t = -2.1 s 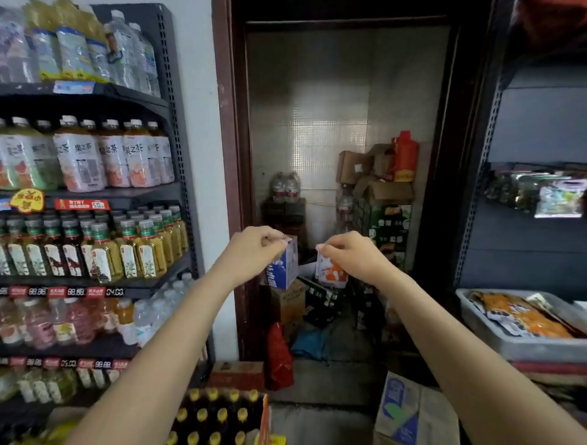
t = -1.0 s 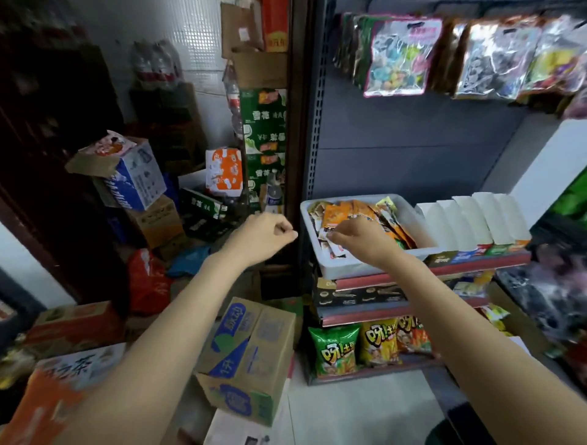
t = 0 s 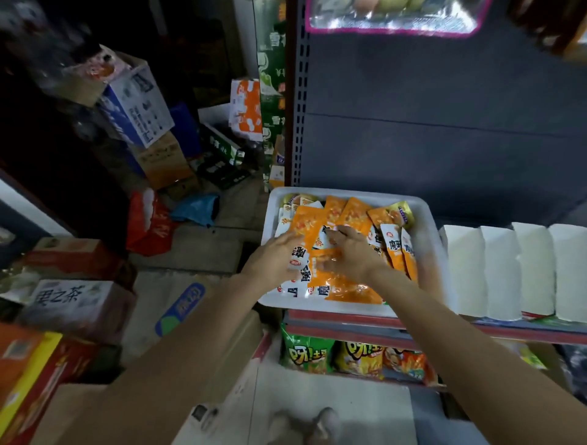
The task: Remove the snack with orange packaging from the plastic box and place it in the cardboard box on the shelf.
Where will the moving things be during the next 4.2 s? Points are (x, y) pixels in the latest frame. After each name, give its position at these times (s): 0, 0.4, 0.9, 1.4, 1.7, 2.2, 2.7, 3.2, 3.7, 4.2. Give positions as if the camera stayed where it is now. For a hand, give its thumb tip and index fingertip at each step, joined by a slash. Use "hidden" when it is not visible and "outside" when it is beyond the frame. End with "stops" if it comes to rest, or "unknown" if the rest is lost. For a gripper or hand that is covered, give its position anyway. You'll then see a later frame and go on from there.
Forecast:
orange and white snack packet: (327, 225) (327, 228) (393, 210) (553, 208) outside outside outside outside outside outside
left hand: (301, 271)/(303, 232) (292, 236)/(304, 225) (400, 189)/(401, 189) (566, 187)/(572, 172) outside outside outside outside/(586, 232) outside outside
right hand: (319, 262)/(327, 226) (317, 261)/(335, 211) (405, 230)/(408, 185) (554, 215)/(549, 212) outside outside outside outside outside outside

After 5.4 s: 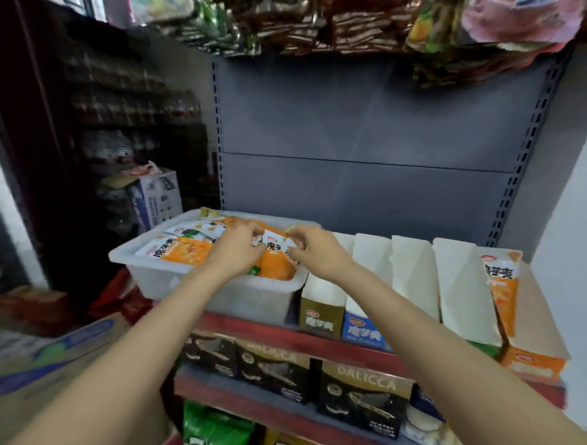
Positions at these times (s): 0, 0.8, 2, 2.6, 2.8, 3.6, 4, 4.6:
orange and white snack packet: (274, 254) (257, 246) (290, 212) (530, 231) (544, 241) (506, 287) (510, 296) (510, 296)
orange and white snack packet: (292, 253) (292, 253) (292, 253) (292, 253) (292, 253) (292, 253) (292, 253) (262, 257)
left hand: (264, 243)/(263, 232) (240, 259)/(232, 234) (260, 224)/(262, 217) (479, 251)/(468, 227) (467, 243)/(460, 224) (459, 253)/(458, 232) (449, 240)/(452, 226) (247, 253)/(242, 233)
right hand: (289, 247)/(288, 235) (246, 265)/(249, 253) (293, 214)/(295, 204) (529, 231)/(565, 181) (547, 235)/(571, 192) (498, 256)/(501, 244) (493, 246)/(487, 229) (277, 252)/(275, 233)

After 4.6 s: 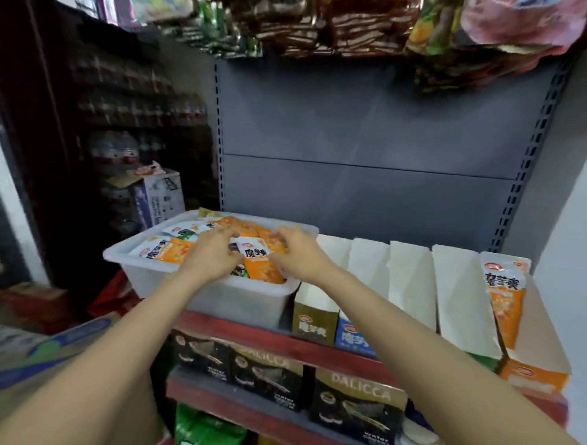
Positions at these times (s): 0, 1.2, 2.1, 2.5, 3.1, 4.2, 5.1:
orange and white snack packet: (258, 260) (314, 232) (542, 261) (509, 276) (504, 304) (499, 295) (499, 295)
orange and white snack packet: hidden hidden (272, 265) (272, 265) (272, 265) (261, 260) (229, 228)
left hand: (242, 254)/(238, 235) (293, 217)/(296, 205) (458, 277)/(455, 239) (433, 277)/(447, 242) (446, 272)/(452, 241) (234, 258)/(232, 233) (220, 234)/(210, 218)
right hand: (272, 255)/(271, 235) (324, 220)/(324, 189) (555, 250)/outside (511, 269)/(526, 230) (498, 284)/(504, 253) (252, 255)/(261, 254) (263, 235)/(252, 229)

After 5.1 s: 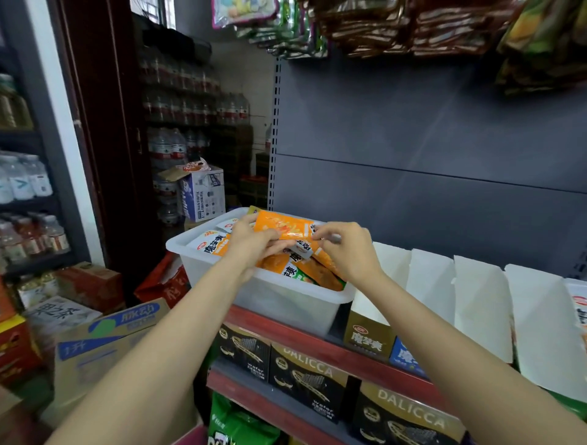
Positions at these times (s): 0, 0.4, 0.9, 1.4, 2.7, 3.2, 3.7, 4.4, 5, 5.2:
orange and white snack packet: (289, 228) (397, 234) outside outside outside stops
orange and white snack packet: hidden hidden (299, 240) (299, 240) (299, 240) (299, 240) (285, 237) (337, 224) (575, 273) outside
left hand: (279, 234)/(268, 217) (376, 246)/(357, 221) (566, 280)/(537, 252) (568, 296)/(551, 261) (439, 253)/(442, 247) (273, 257)/(267, 223) (271, 258)/(266, 230) (333, 213)/(336, 208) (543, 265)/(517, 224) (574, 299)/(549, 249)
right hand: (322, 238)/(311, 231) (428, 239)/(426, 226) outside outside (469, 262)/(460, 247) (300, 251)/(309, 227) (294, 248)/(293, 260) (351, 202)/(341, 211) outside outside

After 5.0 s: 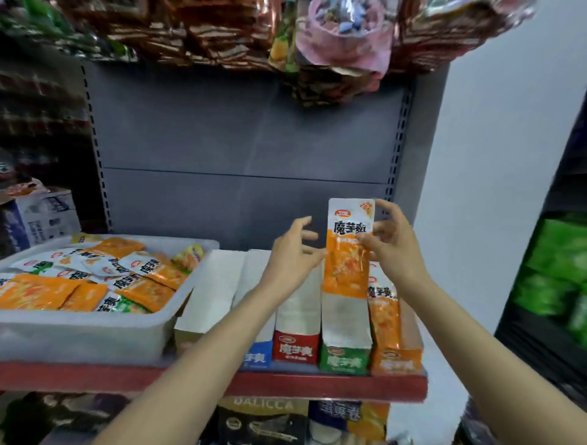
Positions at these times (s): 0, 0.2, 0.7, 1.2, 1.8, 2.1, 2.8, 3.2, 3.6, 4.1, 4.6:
orange and white snack packet: (349, 248) (390, 257) (387, 282) (386, 303) (384, 308) (384, 308) (384, 308) (384, 308) (384, 308) (384, 308) hidden
orange and white snack packet: (140, 290) (140, 290) (140, 290) (140, 290) (140, 290) (140, 290) (116, 280) (106, 275) (176, 226) (375, 246) (387, 292)
left hand: (328, 246)/(312, 214) (357, 268)/(342, 231) (336, 281)/(334, 239) (340, 282)/(335, 240) (195, 249)/(202, 241) (110, 287)/(109, 254) (109, 287)/(97, 267) (76, 256)/(85, 261) (151, 204)/(145, 200) (353, 251)/(346, 235) (375, 291)/(364, 246)
right hand: (357, 234)/(367, 201) (402, 240)/(409, 205) (391, 263)/(392, 235) (381, 287)/(384, 259) (237, 261)/(233, 244) (127, 280)/(143, 250) (106, 291)/(133, 287) (107, 280)/(106, 255) (190, 221)/(188, 220) (382, 239)/(387, 227) (391, 277)/(394, 238)

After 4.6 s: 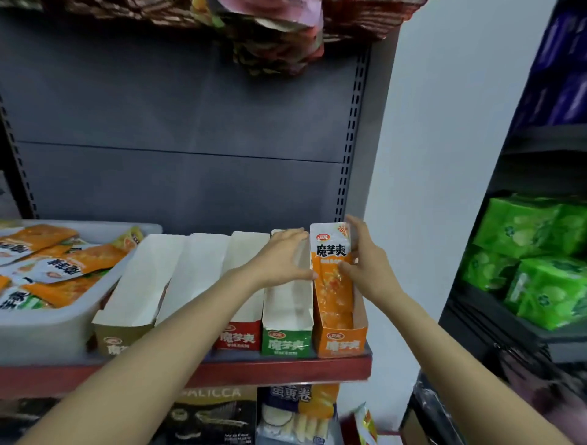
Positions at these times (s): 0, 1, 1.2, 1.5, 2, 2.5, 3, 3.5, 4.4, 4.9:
orange and white snack packet: (333, 273) (333, 290) (333, 290) (333, 290) (333, 290) (333, 290) (333, 290) (333, 290) hidden hidden
orange and white snack packet: (67, 264) (67, 264) (67, 264) (57, 264) (35, 243) (23, 243) (54, 232) (286, 240) (331, 291) (330, 293)
left hand: (321, 273)/(313, 228) (95, 245)/(92, 234) (29, 276)/(16, 243) (11, 286)/(4, 248) (35, 278)/(16, 242) outside (10, 222)/(12, 218) (266, 248)/(262, 215) (277, 278)/(278, 241) (153, 243)/(161, 233)
right hand: (338, 259)/(342, 218) (134, 258)/(127, 250) (61, 270)/(71, 253) (29, 280)/(51, 287) (24, 237)/(46, 252) (24, 248)/(21, 218) (46, 222)/(52, 182) (290, 234)/(298, 191) (331, 283)/(336, 243) (216, 246)/(208, 222)

